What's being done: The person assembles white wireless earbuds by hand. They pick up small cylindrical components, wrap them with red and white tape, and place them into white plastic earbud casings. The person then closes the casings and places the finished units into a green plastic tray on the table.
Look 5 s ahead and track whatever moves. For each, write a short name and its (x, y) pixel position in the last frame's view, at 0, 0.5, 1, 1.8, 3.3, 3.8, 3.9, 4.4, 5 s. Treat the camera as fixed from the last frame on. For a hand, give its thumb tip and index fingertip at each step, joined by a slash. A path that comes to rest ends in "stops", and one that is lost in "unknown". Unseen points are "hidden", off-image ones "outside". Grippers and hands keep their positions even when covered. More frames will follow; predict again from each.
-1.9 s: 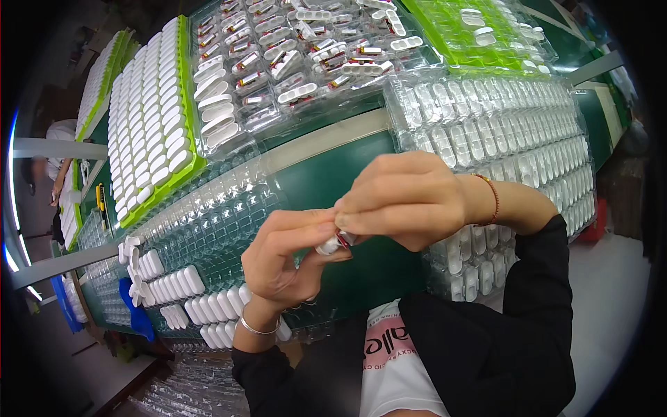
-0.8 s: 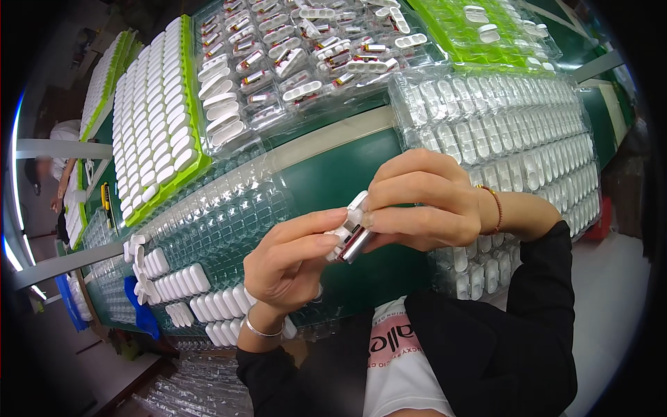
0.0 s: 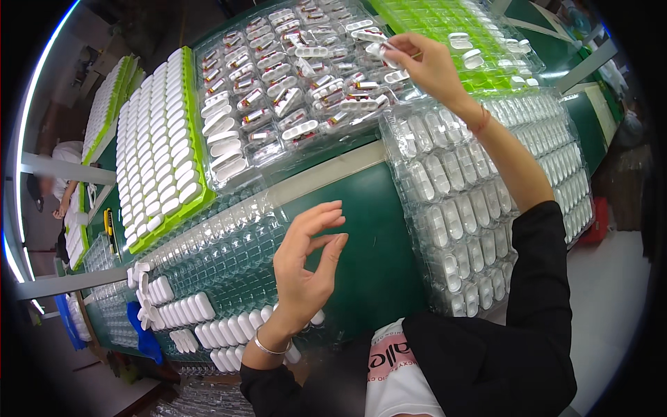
white earbud casing with battery and red board: (288, 101) (288, 101) (277, 117) (343, 236) hidden hidden hidden hidden hidden
white earbud casing with battery and red board: (312, 52) (312, 52) (312, 52) (312, 52) (312, 56) (310, 163) (312, 175) (317, 175) (318, 235)
left hand: (339, 238)/(337, 209) (319, 243)/(318, 224) (295, 232)/(292, 213) (333, 244)/(328, 201) (333, 237)/(341, 229) (297, 181)/(288, 150) (304, 195)/(297, 163) (317, 211)/(300, 180) (326, 248)/(303, 228)
right hand: (387, 55)/(388, 46) (371, 44)/(368, 37) (292, 113)/(272, 109) (355, 232)/(327, 228) (316, 61)/(314, 50) (324, 159)/(297, 143) (328, 171)/(301, 159) (319, 186)/(305, 162) (329, 252)/(321, 224)

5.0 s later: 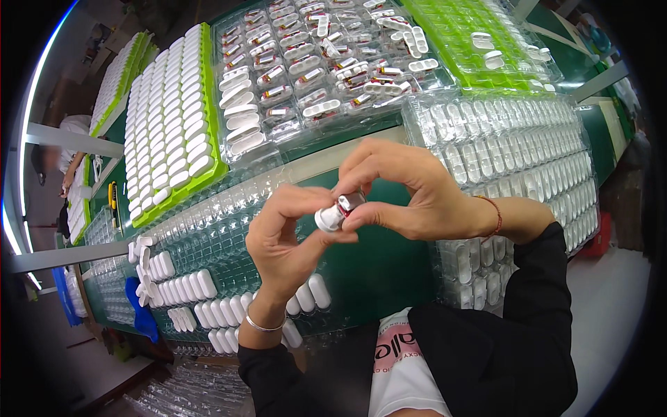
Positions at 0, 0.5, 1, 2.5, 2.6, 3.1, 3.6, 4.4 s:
white earbud casing with battery and red board: (338, 212) (344, 224) (348, 242) (360, 256) (361, 255) (350, 237) (357, 232) (405, 24)
left hand: (345, 226)/(325, 202) (369, 247)/(341, 220) (371, 257)/(345, 234) (354, 257)/(341, 247) (353, 256)/(342, 246) (351, 244)/(335, 222) (362, 251)/(343, 225) (346, 222)/(339, 190)
right hand: (352, 228)/(346, 197) (356, 233)/(352, 210) (363, 241)/(361, 224) (377, 249)/(367, 230) (380, 253)/(371, 229) (376, 239)/(362, 218) (376, 243)/(367, 223) (402, 26)/(405, 16)

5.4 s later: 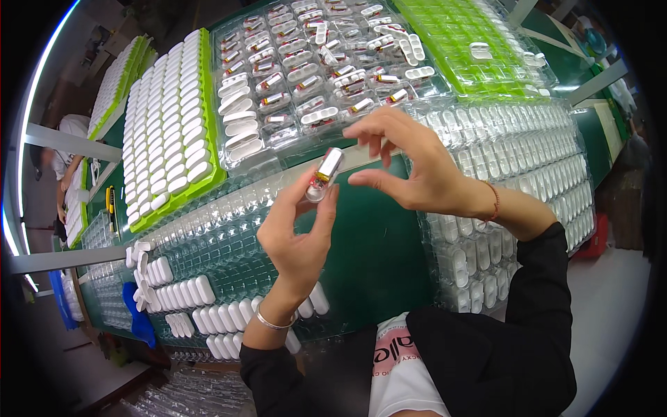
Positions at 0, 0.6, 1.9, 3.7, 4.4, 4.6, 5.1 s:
white earbud casing with battery and red board: (324, 173) (340, 199) (336, 214) (377, 36) hidden hidden hidden
white earbud casing with battery and red board: (387, 78) (387, 78) (387, 78) (387, 78) (385, 70) (351, 129) (340, 216)
left hand: (330, 191)/(314, 169) (341, 211)/(333, 192) (339, 233)/(321, 202) (333, 209)/(308, 165) (331, 219)/(336, 197) (321, 199)/(330, 178) (342, 230)/(323, 199)
right hand: (359, 174)/(345, 130) (355, 209)/(348, 186) (360, 217)/(352, 194) (373, 40)/(370, 32) (391, 75)/(386, 69) (373, 130)/(364, 119) (367, 224)/(353, 199)

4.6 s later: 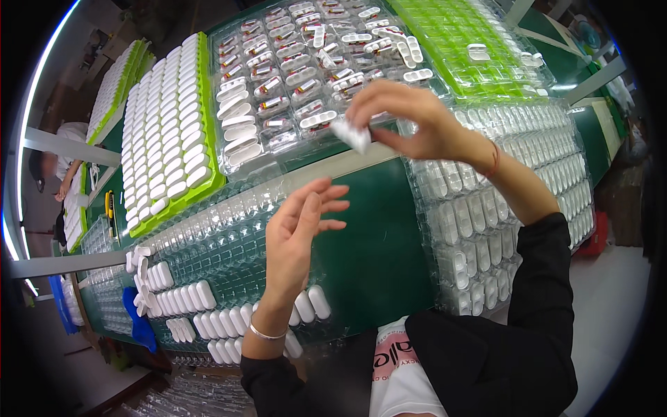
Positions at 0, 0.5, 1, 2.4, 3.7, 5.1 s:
white earbud casing with battery and red board: (351, 133) (341, 221) (343, 237) (382, 151) hidden hidden
left hand: (322, 204)/(330, 182) (343, 234)/(323, 204) (332, 243)/(322, 231) (343, 229)/(341, 201) (364, 241)/(370, 233) (355, 231)/(362, 222)
right hand: (373, 134)/(364, 123) (367, 229)/(353, 204) (379, 224)/(359, 226) (374, 67)/(378, 65) (405, 98)/(395, 96) (391, 110)/(396, 97)

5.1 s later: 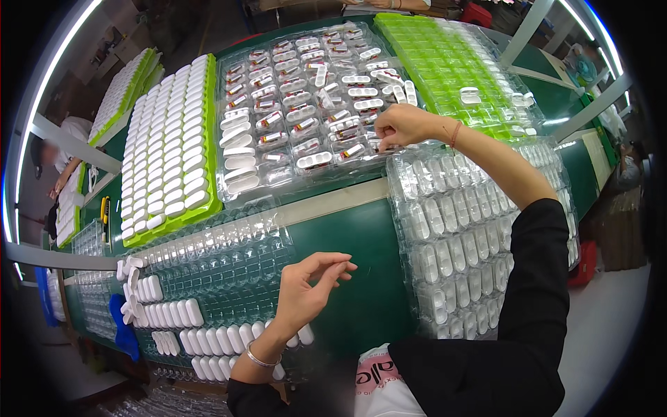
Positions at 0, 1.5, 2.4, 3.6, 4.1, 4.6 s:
white earbud casing with battery and red board: (379, 141) (347, 244) (384, 89) hidden hidden hidden
white earbud casing with battery and red board: (344, 124) (344, 124) (344, 124) (338, 123) (329, 226) (329, 253)
left hand: (341, 265)/(348, 257) (354, 267)/(338, 241) (314, 261)/(317, 252) (334, 252)/(341, 242) (328, 244)/(317, 220) (328, 265)/(319, 248)
right hand: (383, 152)/(389, 140) (358, 252)/(339, 227) (384, 90)/(377, 81) (338, 135)/(329, 118) (341, 237)/(327, 210) (344, 257)/(332, 243)

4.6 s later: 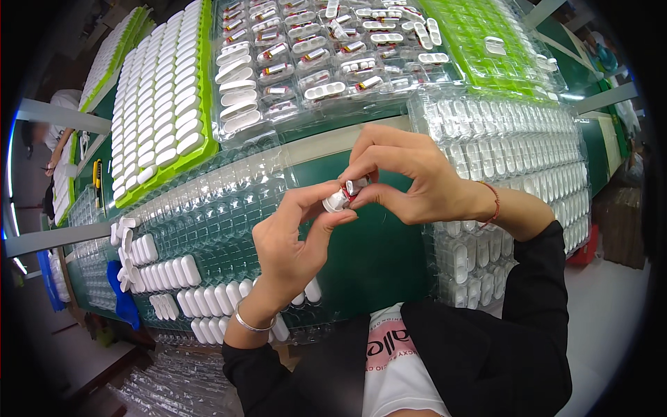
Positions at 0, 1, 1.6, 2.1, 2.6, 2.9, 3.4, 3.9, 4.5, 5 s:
white earbud casing with battery and red board: (346, 194) (339, 189) (336, 188) (344, 190) (392, 34) hidden hidden hidden hidden hidden
white earbud casing with battery and red board: hidden hidden hidden hidden hidden (353, 34) (336, 90) (340, 193) (351, 229) (352, 234)
left hand: (342, 209)/(332, 189) (335, 204)/(324, 177) (333, 202)/(323, 177) (338, 203)/(325, 170) (355, 163)/(344, 132) (337, 191)/(339, 172) (314, 178)/(323, 159) (347, 208)/(334, 176) (349, 229)/(345, 207) (361, 249)/(352, 218)
right hand: (362, 200)/(349, 183) (367, 186)/(351, 171) (364, 188)/(348, 173) (363, 195)/(351, 172) (398, 41)/(395, 29) (364, 44)/(356, 38) (367, 94)/(350, 88) (369, 209)/(358, 178) (371, 220)/(363, 199) (373, 236)/(360, 218)

